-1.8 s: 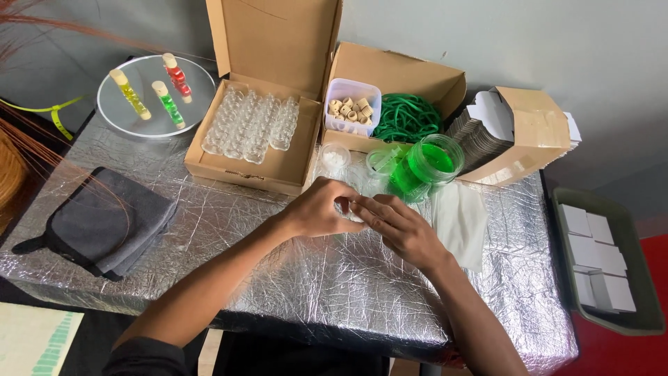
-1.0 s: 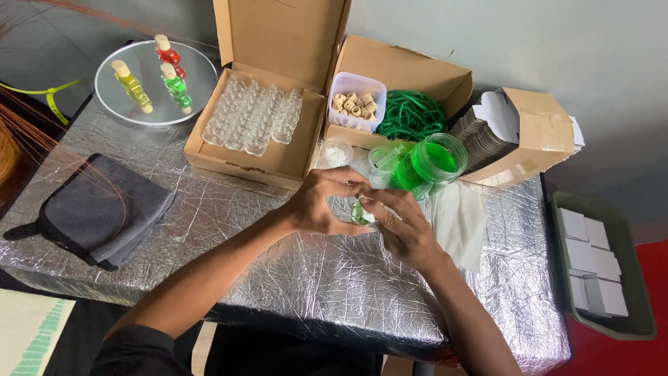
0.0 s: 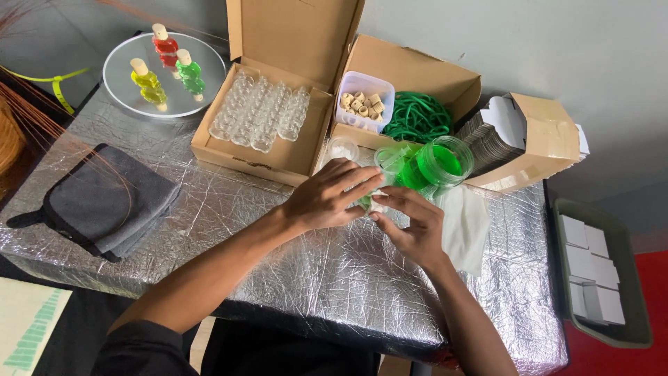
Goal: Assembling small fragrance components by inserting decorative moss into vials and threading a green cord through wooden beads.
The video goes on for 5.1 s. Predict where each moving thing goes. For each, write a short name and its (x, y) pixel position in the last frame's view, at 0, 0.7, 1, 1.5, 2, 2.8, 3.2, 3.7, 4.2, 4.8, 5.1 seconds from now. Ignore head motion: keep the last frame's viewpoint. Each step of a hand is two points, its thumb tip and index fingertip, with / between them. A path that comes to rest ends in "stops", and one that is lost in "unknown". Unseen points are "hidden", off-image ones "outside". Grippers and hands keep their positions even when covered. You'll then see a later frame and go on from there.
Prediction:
small glass vial of green liquid: (366, 202) (374, 210) (378, 209) (375, 204) (371, 199) (377, 212) (380, 212) (381, 205) (380, 205) (376, 195) (374, 186)
small crumpled white tissue: (377, 203) (386, 203) (394, 199) hidden hidden (384, 203) (350, 237) (389, 204) (388, 199) stops
left hand: (368, 203)/(385, 182) (369, 212)/(386, 198) (374, 212)/(391, 196) (370, 204)/(383, 186) (370, 202)/(383, 185) (383, 234)/(391, 194) (384, 234)/(392, 191) (389, 225)/(395, 184) (388, 227)/(395, 185) (388, 221)/(391, 177) (387, 214)/(384, 169)
right hand: (369, 215)/(374, 199) (382, 200)/(380, 202) (395, 193)/(393, 191) (368, 209)/(369, 198) (379, 200)/(380, 197) (386, 210)/(385, 211) (371, 220)/(361, 223) (386, 208)/(379, 193) (385, 203)/(384, 194) (379, 211)/(382, 203) (386, 207)/(385, 199)

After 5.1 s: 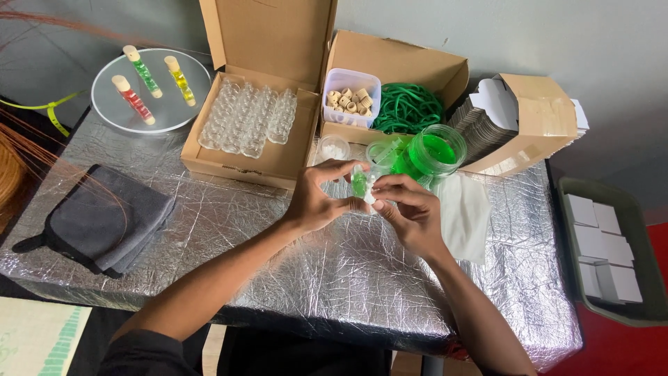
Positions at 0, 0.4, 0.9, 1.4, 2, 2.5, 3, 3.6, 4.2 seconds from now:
small glass vial of green liquid: (359, 183) (361, 187) (357, 211) (363, 209) (355, 210) (365, 222) (358, 207) (359, 223) (362, 204)
small crumpled white tissue: (371, 195) (370, 197) (364, 205) (379, 202) (362, 211) (377, 215) (371, 207) (372, 213) (386, 186)
left hand: (373, 210)/(369, 165) (375, 206)/(369, 200) (379, 216)/(365, 228) (377, 234)/(368, 239) (369, 232)/(356, 238) (367, 236)/(342, 240) (364, 220)/(340, 228) (360, 238)/(332, 236) (370, 222)/(351, 236)
right hand: (373, 203)/(371, 195) (372, 205)/(370, 195) (364, 218)/(352, 195) (375, 203)/(368, 197) (371, 206)/(355, 194) (375, 216)/(368, 210) (375, 203)/(359, 200) (367, 212)/(363, 209) (386, 182)/(388, 177)

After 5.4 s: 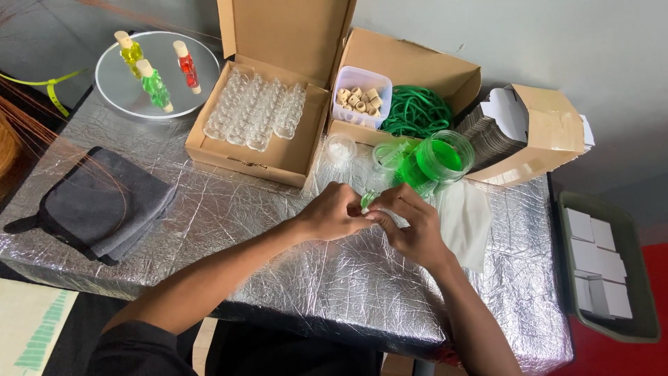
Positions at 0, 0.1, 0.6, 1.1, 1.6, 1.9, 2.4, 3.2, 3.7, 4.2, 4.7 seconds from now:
small glass vial of green liquid: (367, 200) (368, 195) (371, 201) (371, 197) (377, 191) (374, 187) (378, 189) (368, 175) (373, 182) stops
left hand: (374, 219)/(358, 231) (374, 214)/(358, 225) (373, 218)/(352, 221) (373, 214)/(355, 221) (378, 209)/(362, 223) (372, 206)/(365, 217) (376, 210)/(365, 221) (371, 194)/(354, 211) (376, 199)/(368, 217) (380, 203)/(369, 219) (375, 197)/(364, 215)
right hand: (364, 214)/(367, 210) (373, 204)/(376, 202) (390, 184)/(387, 186) (379, 213)/(370, 194) (401, 198)/(384, 179) (388, 197)/(378, 189) (394, 195)/(384, 181) (387, 198)/(383, 189) (388, 195)/(388, 191) (391, 197)/(391, 194) (386, 192)/(390, 191)

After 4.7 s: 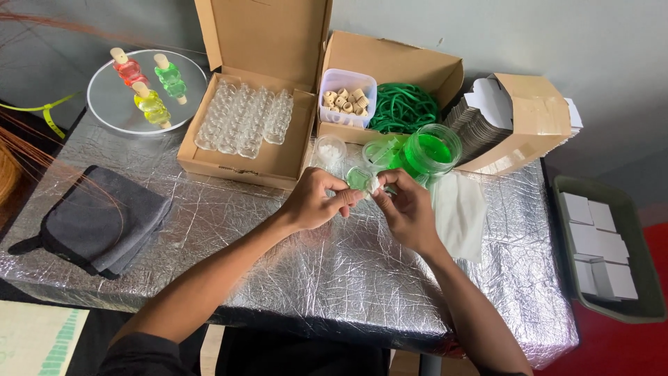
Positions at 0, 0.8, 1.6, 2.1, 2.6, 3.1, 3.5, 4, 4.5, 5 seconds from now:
small glass vial of green liquid: (359, 180) (360, 185) (357, 179) (360, 183) (367, 199) (367, 194) (363, 188) stops
small crumpled white tissue: (375, 185) (374, 189) (375, 189) (378, 186) (384, 204) (390, 194) (389, 192) (376, 197) (376, 201) (381, 191)
left hand: (361, 195)/(352, 213) (359, 199)/(340, 216) (360, 194)/(338, 212) (362, 199)/(345, 218) (370, 216)/(357, 229) (365, 211)/(352, 223) (362, 201)/(349, 216) (359, 197)/(346, 210) (357, 200)/(337, 213) (354, 202)/(335, 213)
right hand: (372, 189)/(376, 187) (380, 183)/(366, 173) (364, 196)/(373, 168) (386, 188)/(371, 180) (373, 190)/(359, 197) (389, 182)/(378, 186) (389, 182)/(378, 194) (377, 187)/(361, 195) (375, 191)/(366, 204) (382, 191)/(371, 199)

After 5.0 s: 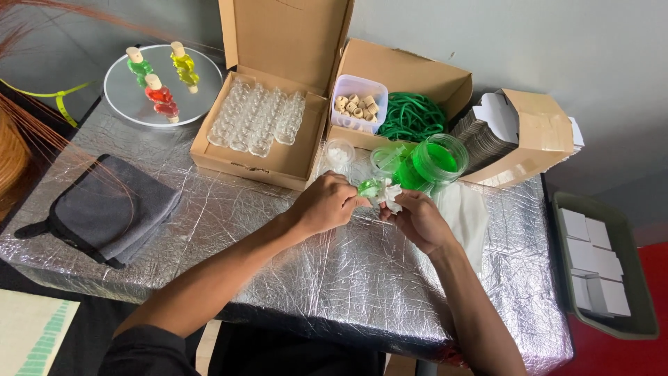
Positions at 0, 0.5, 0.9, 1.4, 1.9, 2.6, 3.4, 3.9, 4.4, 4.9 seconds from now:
small glass vial of green liquid: (369, 189) (372, 188) (370, 183) (372, 191) (375, 186) (374, 215) (374, 199) (374, 190) (370, 195) (378, 207)
small crumpled white tissue: (390, 195) (386, 200) (385, 193) (392, 206) (410, 184) (386, 219) (385, 201) (390, 191) (383, 196) (393, 204)
left hand: (364, 204)/(344, 215) (375, 206)/(354, 219) (373, 201)/(352, 216) (375, 197)/(370, 215) (376, 195)/(373, 214) (376, 215)/(363, 233) (381, 193)/(372, 219) (373, 210)/(384, 176) (369, 202)/(382, 179) (377, 217)/(382, 192)
right hand: (391, 195)/(380, 203) (383, 211)/(371, 193) (382, 201)/(385, 169) (379, 204)/(382, 178) (412, 189)/(407, 163) (380, 216)/(364, 200) (376, 199)/(365, 206) (387, 177)/(373, 195) (383, 183)/(374, 191) (383, 193)/(380, 207)

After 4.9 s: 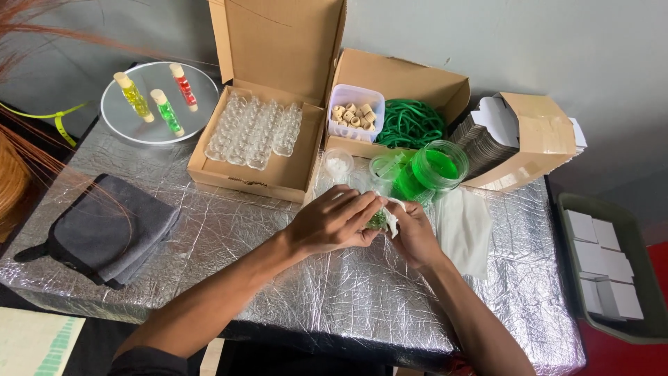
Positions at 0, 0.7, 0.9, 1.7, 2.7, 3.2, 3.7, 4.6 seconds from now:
small glass vial of green liquid: (377, 219) (373, 212) (369, 207) hidden (358, 211) (378, 189) (368, 201) (366, 200)
small crumpled white tissue: (392, 215) (388, 198) (380, 199) (377, 199) (363, 200) (392, 192) (389, 201) (399, 207)
left hand: (377, 229)/(381, 204) (381, 227)/(378, 196) (376, 224)/(372, 191) (366, 215)/(371, 196) (362, 197)/(364, 202) (389, 205)/(379, 200) (366, 218)/(375, 186) (364, 218)/(372, 187)
right hand: (382, 204)/(380, 218) (413, 180)/(366, 178) (388, 200)/(378, 182) (372, 205)/(368, 197) (368, 217)/(367, 195) (379, 198)/(377, 185) (373, 201)/(375, 190) (414, 193)/(395, 207)

